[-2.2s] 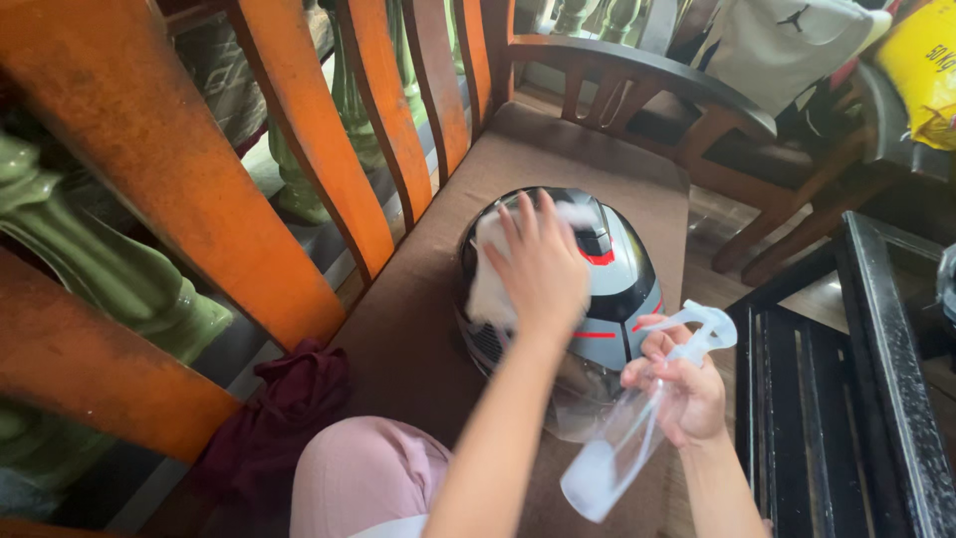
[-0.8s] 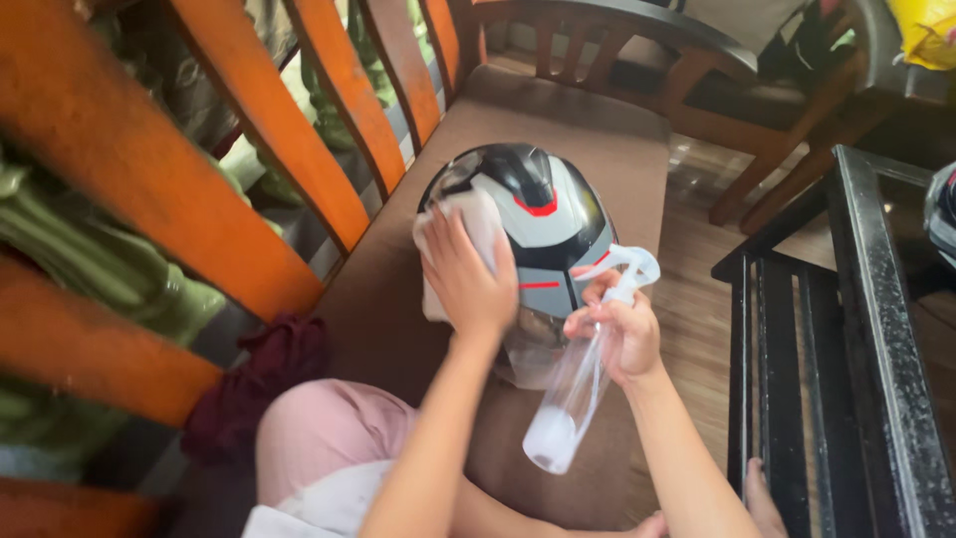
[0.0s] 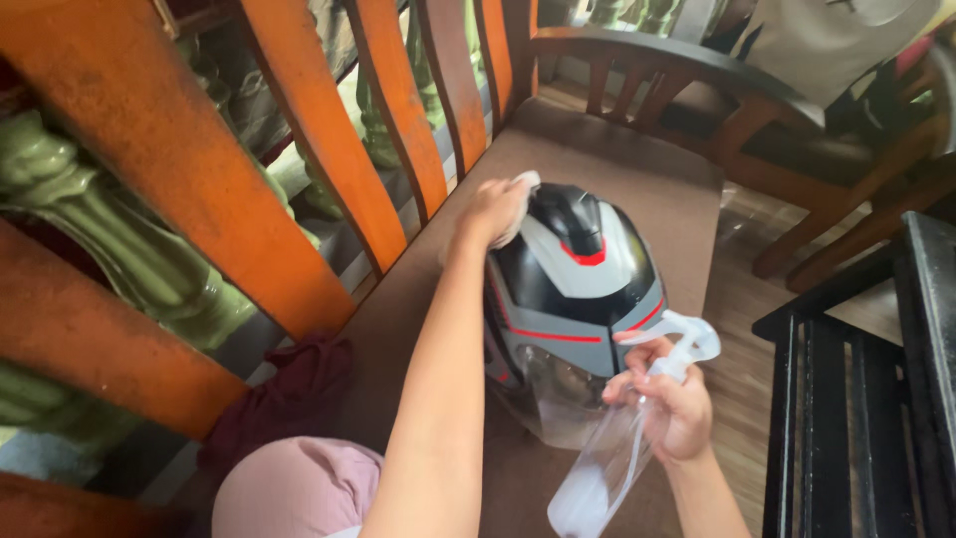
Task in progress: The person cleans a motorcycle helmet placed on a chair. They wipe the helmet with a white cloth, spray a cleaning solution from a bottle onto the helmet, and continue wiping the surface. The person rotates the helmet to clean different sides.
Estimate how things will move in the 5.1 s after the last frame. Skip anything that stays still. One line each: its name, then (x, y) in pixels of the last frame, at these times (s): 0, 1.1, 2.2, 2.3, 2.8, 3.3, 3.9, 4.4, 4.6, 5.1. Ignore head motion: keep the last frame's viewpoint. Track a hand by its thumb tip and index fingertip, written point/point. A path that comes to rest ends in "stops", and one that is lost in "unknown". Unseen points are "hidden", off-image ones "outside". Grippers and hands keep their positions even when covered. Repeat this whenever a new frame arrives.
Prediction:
white cloth: (512, 206) (556, 214) (558, 211) (566, 213) (632, 345) (590, 366) (534, 217) (588, 243) (590, 275) (557, 334)
clear spray bottle: (624, 436) (627, 494) (628, 512) (619, 508) outside (625, 512) (584, 477) (577, 475) (589, 472) (593, 480)
left hand: (526, 177)/(516, 186) (618, 203)/(602, 174) (627, 204)/(597, 181) (638, 215)/(613, 191) (661, 412)/(680, 368) (611, 399)/(636, 351) (603, 189)/(579, 189) (661, 257)/(642, 210) (648, 313)/(645, 257) (605, 363)/(585, 300)
right hand: (648, 384)/(625, 341) (623, 465)/(623, 419) (609, 487)/(638, 453) (596, 486)/(626, 450) (591, 522)/(629, 490) (603, 494)/(634, 458) (562, 473)/(589, 432) (558, 474)/(584, 430) (565, 473)/(594, 429) (569, 466)/(599, 425)

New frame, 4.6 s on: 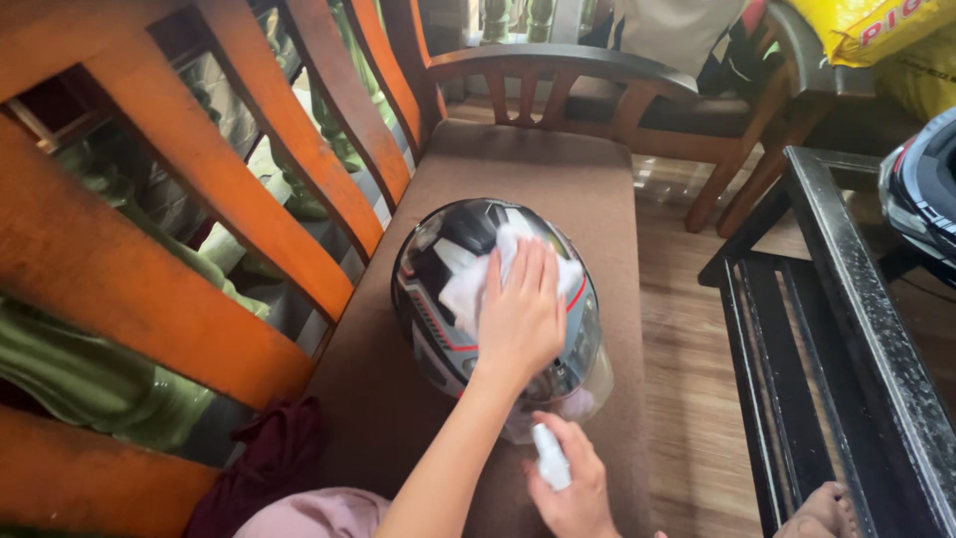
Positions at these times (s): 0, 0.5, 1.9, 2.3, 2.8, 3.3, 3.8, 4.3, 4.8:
white cloth: (500, 278) (483, 340) (506, 311) (498, 216) (522, 236) (565, 329) (515, 389) (463, 252) (451, 226)
clear spray bottle: (550, 459) (556, 465) (579, 485) (565, 467) (563, 466) (600, 505) (602, 499) (575, 464) (567, 445)
black and grey helmet with red stripes and clear visor: (497, 311) (500, 306) (518, 307) (496, 308) (493, 312) (492, 313) (505, 310) (511, 311) (511, 315)
left hand: (560, 299)/(543, 249) (534, 354)/(498, 303) (582, 322)/(558, 267) (561, 219)/(538, 200) (580, 253)/(558, 230) (606, 390)/(608, 350) (547, 427)/(576, 391) (506, 227)/(457, 198) (455, 178)/(448, 196)
right hand: (531, 466)/(544, 418) (534, 458)/(550, 412) (555, 482)/(590, 435) (544, 466)/(569, 428) (542, 467)/(566, 428) (587, 495)/(612, 459) (588, 494)/(610, 457) (561, 449)/(578, 421) (535, 447)/(561, 421)

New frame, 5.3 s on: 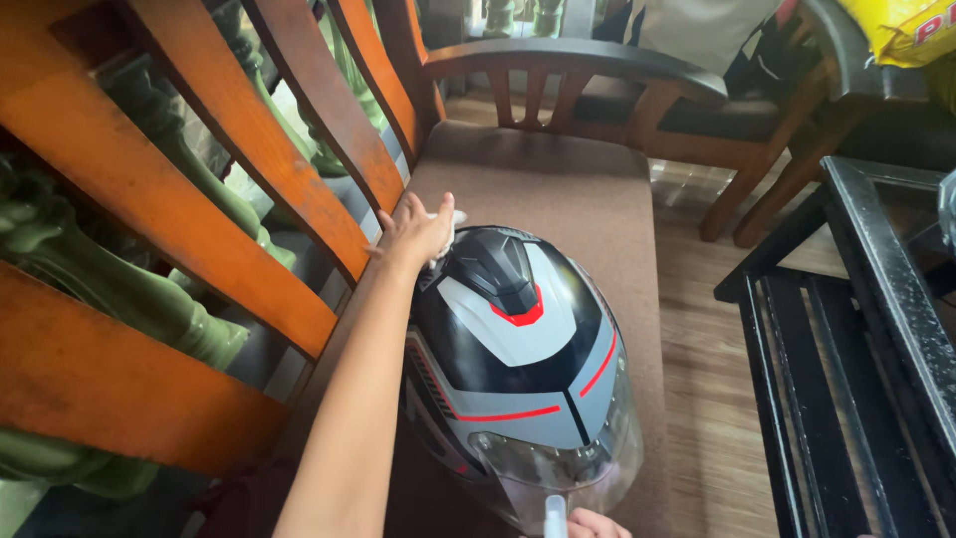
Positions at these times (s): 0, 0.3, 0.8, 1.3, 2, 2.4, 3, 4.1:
white cloth: (438, 242) (425, 255) (418, 312) (505, 444) (459, 220) (452, 273) (587, 354) (571, 406)
clear spray bottle: (556, 519) (576, 518) (635, 497) (643, 520) (632, 497) (631, 496) (632, 537) outside
black and grey helmet with red stripes and clear visor: (518, 371) (510, 376) (520, 379) (518, 367) (523, 373) (521, 369) (499, 365) (517, 372)
left hand: (448, 199)/(411, 197) (447, 230)/(447, 246) (421, 286)/(394, 274) (594, 451)/(538, 395) (484, 193)/(425, 166) (522, 241)/(508, 236) (657, 414)/(640, 387) (627, 405)/(621, 346)
right hand: (550, 516)/(561, 513) (540, 518)/(579, 495) (569, 525)/(639, 461) (591, 510)/(644, 468) (580, 514)/(641, 464) (580, 514)/(635, 478) (602, 534)/(643, 513) outside

